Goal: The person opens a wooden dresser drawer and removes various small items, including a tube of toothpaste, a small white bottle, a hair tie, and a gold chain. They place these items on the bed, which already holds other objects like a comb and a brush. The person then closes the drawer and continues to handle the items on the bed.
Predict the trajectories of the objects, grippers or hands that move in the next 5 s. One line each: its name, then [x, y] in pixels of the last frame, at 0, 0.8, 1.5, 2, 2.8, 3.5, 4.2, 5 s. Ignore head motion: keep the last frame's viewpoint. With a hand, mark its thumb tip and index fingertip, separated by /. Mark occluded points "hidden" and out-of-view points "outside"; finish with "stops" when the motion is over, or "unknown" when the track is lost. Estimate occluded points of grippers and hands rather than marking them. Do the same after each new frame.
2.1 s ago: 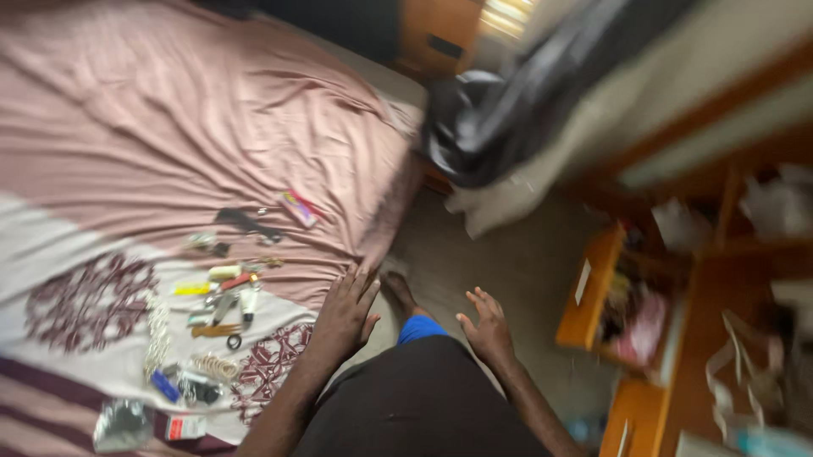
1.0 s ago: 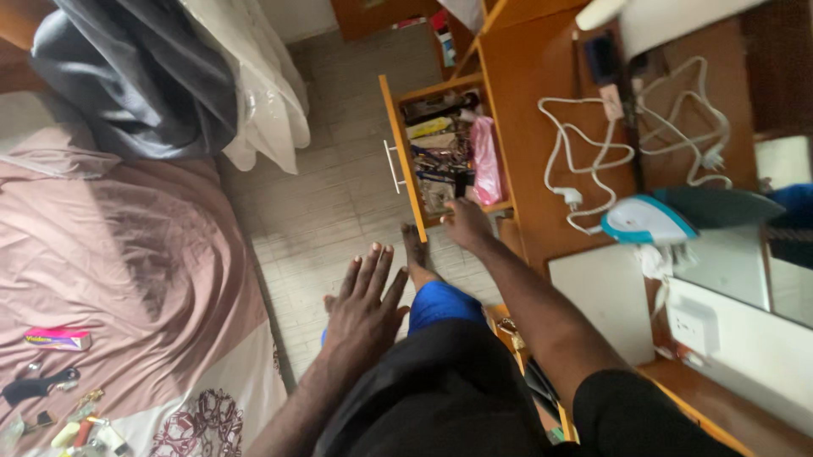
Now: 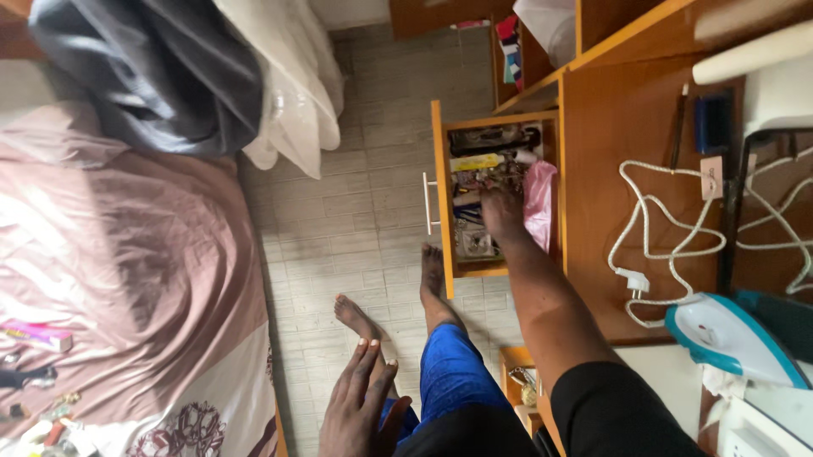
white cream tube: [470, 198] outside hidden outside outside outside outside outside
left hand: [407, 403]/[391, 368] outside outside outside outside outside outside outside
right hand: [488, 205]/[491, 201] [407, 320]/[408, 313] outside outside [24, 397]/[28, 367] [43, 375]/[49, 344] [100, 370]/[125, 356] [22, 368]/[21, 347]

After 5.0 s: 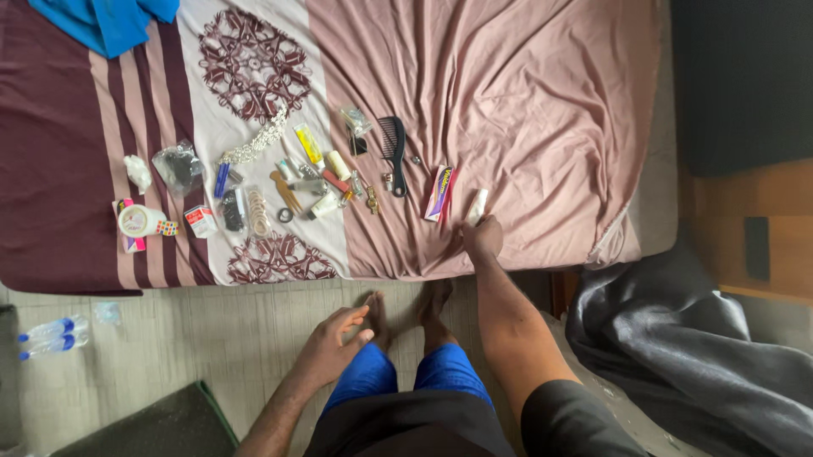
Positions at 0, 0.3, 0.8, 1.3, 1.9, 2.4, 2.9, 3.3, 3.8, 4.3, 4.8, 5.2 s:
white cream tube: [476, 207] [442, 224] [278, 437] [296, 455] outside outside outside outside outside outside outside outside
left hand: [371, 334]/[366, 307] [390, 317]/[383, 291] [383, 301]/[388, 285] [422, 311]/[405, 305] [407, 343]/[405, 318] [403, 337]/[398, 317] [403, 352]/[391, 330] [388, 359]/[388, 339] [385, 367]/[388, 350] outside outside [382, 448]/[414, 404]
right hand: [461, 223]/[479, 222] [451, 234]/[453, 233] [409, 301]/[409, 295] [426, 337]/[443, 313] [397, 369]/[388, 353] [404, 365]/[414, 305] [421, 348]/[425, 327] [427, 347]/[431, 319] [425, 349]/[431, 320] [428, 337]/[435, 312] [429, 342]/[436, 317] [453, 352]/[459, 318]

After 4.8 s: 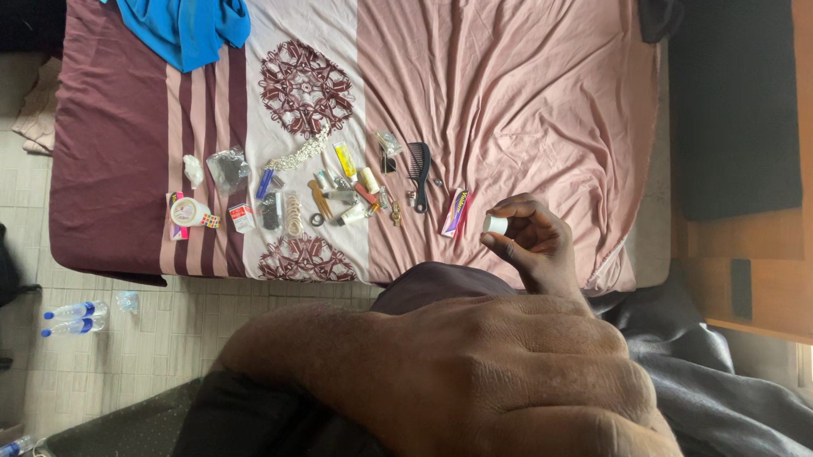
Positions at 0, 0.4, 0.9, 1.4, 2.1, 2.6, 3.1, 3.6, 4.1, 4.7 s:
white cream tube: [514, 313] [495, 253] [475, 236] [476, 239] [477, 250] [457, 238] [463, 240] [445, 202] [445, 225] [439, 223]
left hand: [596, 419]/[617, 402] [472, 277]/[500, 240] [463, 251]/[469, 217] [477, 258]/[476, 236] [475, 268]/[478, 248] [463, 194]/[490, 236] [471, 237]/[492, 240] [428, 191]/[448, 177] [443, 248]/[430, 207] [428, 237]/[419, 200]
right hand: [487, 239]/[494, 217] [512, 238]/[518, 211] [489, 250]/[489, 224] [529, 236]/[511, 207] [496, 241]/[500, 239] [485, 201]/[475, 183] [497, 210]/[483, 191] [488, 214]/[476, 202] [470, 253]/[469, 219] [464, 263]/[470, 204]

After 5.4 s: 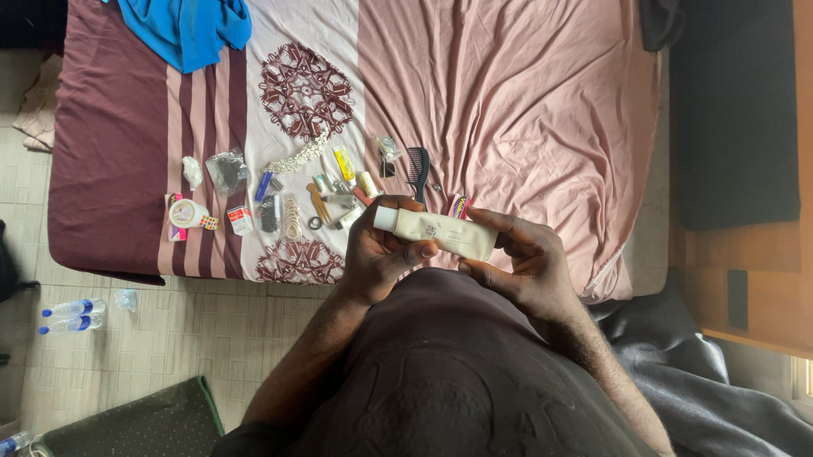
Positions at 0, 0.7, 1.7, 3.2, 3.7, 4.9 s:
white cream tube: [437, 231] [448, 238] [454, 254] [425, 268] [474, 211] [474, 211]
left hand: [427, 247]/[418, 210] [390, 210]/[414, 243] [410, 227]/[415, 252] [425, 270]/[425, 269] [417, 276]/[407, 260] outside
right hand: [464, 269]/[468, 211] [458, 267]/[465, 219] [462, 274]/[460, 233] [440, 293]/[437, 279] [451, 280]/[465, 256] outside

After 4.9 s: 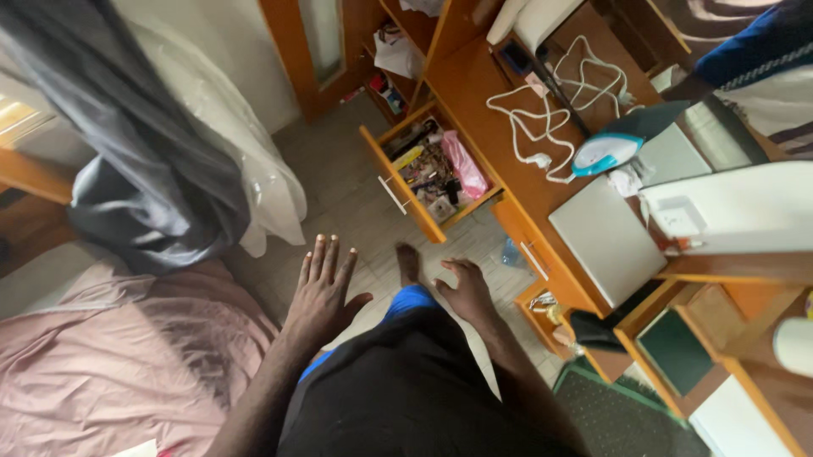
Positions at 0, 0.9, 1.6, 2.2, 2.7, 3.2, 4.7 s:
yellow tube with white cap: [408, 157] [418, 122] [382, 188] outside outside outside outside
left hand: [373, 298]/[352, 252] [418, 210]/[404, 193] [366, 305]/[348, 295] outside outside outside [309, 431]/[259, 396]
right hand: [436, 282]/[444, 264] [417, 144]/[413, 138] [396, 205]/[393, 205] outside outside outside [325, 402]/[324, 344]

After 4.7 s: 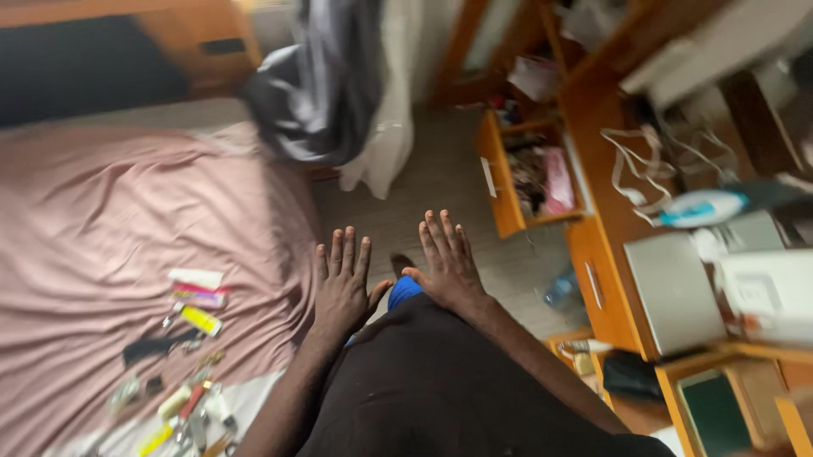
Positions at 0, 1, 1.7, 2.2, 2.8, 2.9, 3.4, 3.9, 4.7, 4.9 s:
blue beaded necklace: hidden hidden [544, 168] [584, 148] [656, 106] [675, 97] [682, 90] [642, 119] [587, 117] [549, 136]
left hand: [391, 282]/[364, 237] [570, 188]/[547, 153] [559, 186]/[533, 161] [565, 177]/[542, 152] [576, 165]/[560, 141] [583, 161]/[566, 137] [616, 140]/[612, 117] [623, 118]/[626, 121] [591, 86]/[593, 91] [517, 139]/[520, 136]
right hand: [406, 272]/[426, 222] [544, 181]/[550, 171] [542, 164]/[545, 168] [600, 143]/[599, 147] [685, 99]/[678, 105] [706, 85]/[699, 91] [707, 81]/[704, 84] [672, 106]/[667, 97] [604, 133]/[583, 133] [590, 129]/[573, 139]

